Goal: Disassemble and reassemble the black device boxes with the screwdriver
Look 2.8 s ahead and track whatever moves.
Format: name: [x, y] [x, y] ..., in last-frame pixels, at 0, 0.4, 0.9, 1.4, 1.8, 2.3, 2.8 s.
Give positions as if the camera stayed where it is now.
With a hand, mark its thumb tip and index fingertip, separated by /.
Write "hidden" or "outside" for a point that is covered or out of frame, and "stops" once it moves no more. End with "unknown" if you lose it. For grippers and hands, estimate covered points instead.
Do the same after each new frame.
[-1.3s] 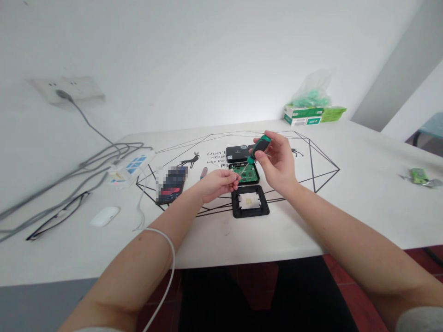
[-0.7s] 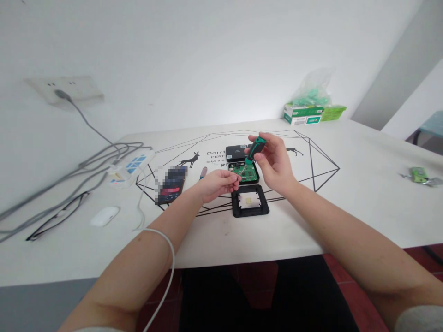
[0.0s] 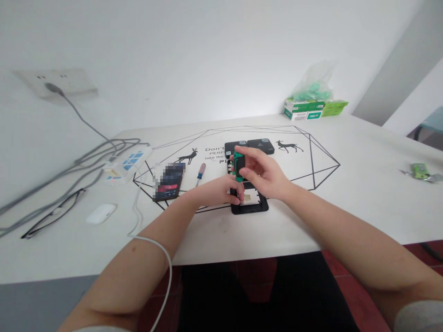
left hand: [241, 203]/[242, 204] [239, 205]/[242, 205] [223, 172]/[225, 163] stops
right hand: [242, 171]/[233, 151] [238, 179]/[227, 161] [240, 172]/[230, 157] [240, 169]/[239, 158] [239, 168]/[247, 157] [241, 167]/[242, 159] [243, 165]/[239, 158]

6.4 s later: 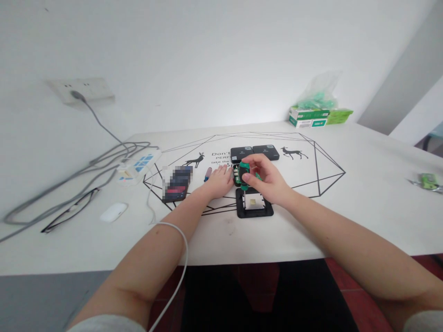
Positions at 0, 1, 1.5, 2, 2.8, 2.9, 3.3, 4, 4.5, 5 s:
green and black screwdriver: [244, 180] [245, 163] [252, 153] [259, 150] [261, 152] [260, 153] [260, 153] [260, 154] [263, 154] [267, 156]
left hand: [233, 178]/[232, 169] [232, 178]/[231, 168] [229, 165]/[232, 164] [230, 163]/[236, 166] [232, 167]/[224, 175] [232, 168]/[224, 176] [233, 168]/[225, 177] [235, 170]/[226, 178] [244, 175]/[242, 183] [254, 189]/[251, 192]
right hand: [243, 176]/[241, 163] [248, 166]/[244, 158] [261, 153]/[264, 146] [271, 145]/[275, 142] [273, 146]/[274, 142] [273, 146]/[274, 142] [271, 147]/[273, 143] [271, 146]/[273, 143] [270, 141]/[275, 144] [272, 142]/[274, 134]

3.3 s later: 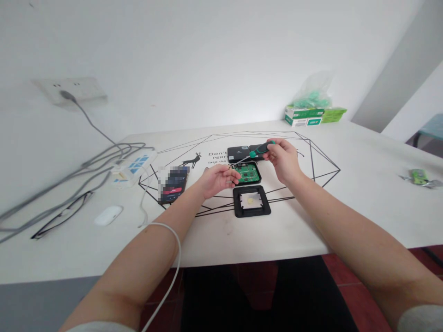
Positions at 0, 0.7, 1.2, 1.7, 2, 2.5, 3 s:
green and black screwdriver: [256, 152] [256, 153] [259, 154] [264, 155] [259, 168] [263, 169] [257, 175]
left hand: [230, 168]/[222, 177] [232, 169]/[223, 178] [241, 175]/[239, 182] [252, 188]/[248, 192] [258, 197]/[261, 200] [256, 198]/[262, 201] [250, 190]/[256, 193]
right hand: [267, 146]/[269, 142] [267, 146]/[269, 142] [266, 140]/[271, 143] [268, 141]/[270, 134] [257, 165]/[256, 154] [251, 168]/[262, 159] [257, 166]/[256, 161]

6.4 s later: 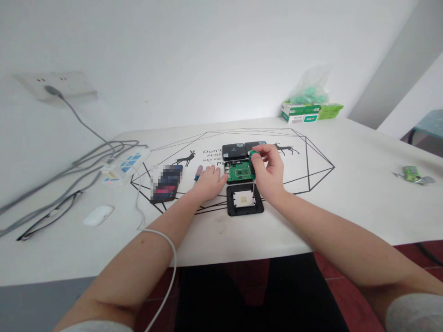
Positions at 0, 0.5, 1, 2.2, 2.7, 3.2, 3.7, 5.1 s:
green and black screwdriver: [253, 166] [255, 165] [250, 163] [270, 165] stops
black device cover with label and metal plate: [244, 199] [244, 199] [245, 198] [217, 160] [232, 165] [242, 170] [239, 177] [234, 173]
black device box with green circuit board: [239, 172] [239, 172] [239, 172] [238, 179] [237, 187] [237, 187] [237, 187] [231, 186]
right hand: [255, 154]/[253, 152] [242, 157]/[251, 155] [251, 153]/[248, 152] [242, 192]/[249, 192] [236, 183]/[229, 160] [245, 187]/[236, 163] [241, 192]/[233, 171] [234, 192]/[225, 161]

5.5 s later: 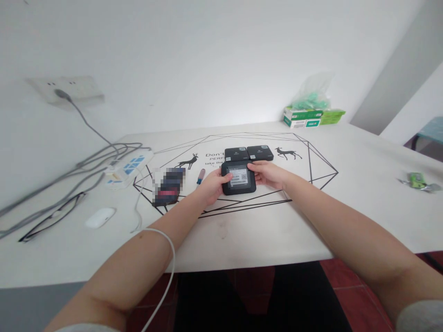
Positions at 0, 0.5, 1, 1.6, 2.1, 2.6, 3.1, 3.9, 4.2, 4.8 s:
green and black screwdriver: hidden hidden hidden hidden hidden [278, 177] [269, 159] [237, 167] [235, 165] [254, 158]
left hand: [238, 174]/[235, 170] [238, 175]/[234, 170] [239, 180]/[234, 175] [238, 182]/[232, 174] [218, 174]/[217, 164] [216, 176]/[209, 172] [220, 176]/[210, 171] [220, 175]/[216, 167] [220, 179]/[213, 169] [226, 175]/[229, 167]
right hand: [245, 165]/[246, 169] [246, 168]/[245, 170] [247, 170]/[247, 172] [247, 186]/[244, 169] [249, 183]/[248, 172] [262, 165]/[266, 161] [267, 149]/[270, 153] [243, 170]/[244, 164] [242, 169]/[242, 163] [263, 155]/[264, 151]

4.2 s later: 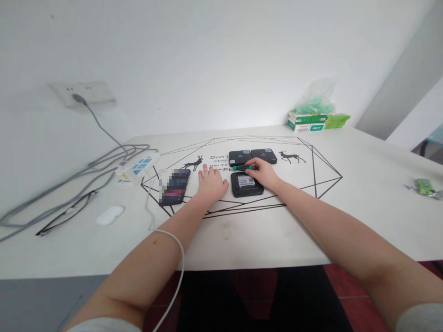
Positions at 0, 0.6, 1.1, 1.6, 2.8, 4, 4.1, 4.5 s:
green and black screwdriver: [239, 168] [257, 161] [258, 164] [257, 162] [252, 165] [255, 170] [255, 171] [255, 164]
left hand: [224, 181]/[217, 171] [230, 177]/[233, 169] [233, 181]/[237, 177] [234, 181]/[237, 175] [225, 170]/[223, 166] [236, 187]/[240, 175] [236, 187]/[239, 175] [230, 177]/[233, 171]
right hand: [246, 171]/[246, 166] [267, 158]/[268, 154] [265, 158]/[266, 156] [266, 157]/[269, 155] [262, 160]/[261, 157] [261, 161]/[261, 161] [261, 161]/[261, 161] [262, 157]/[264, 157]

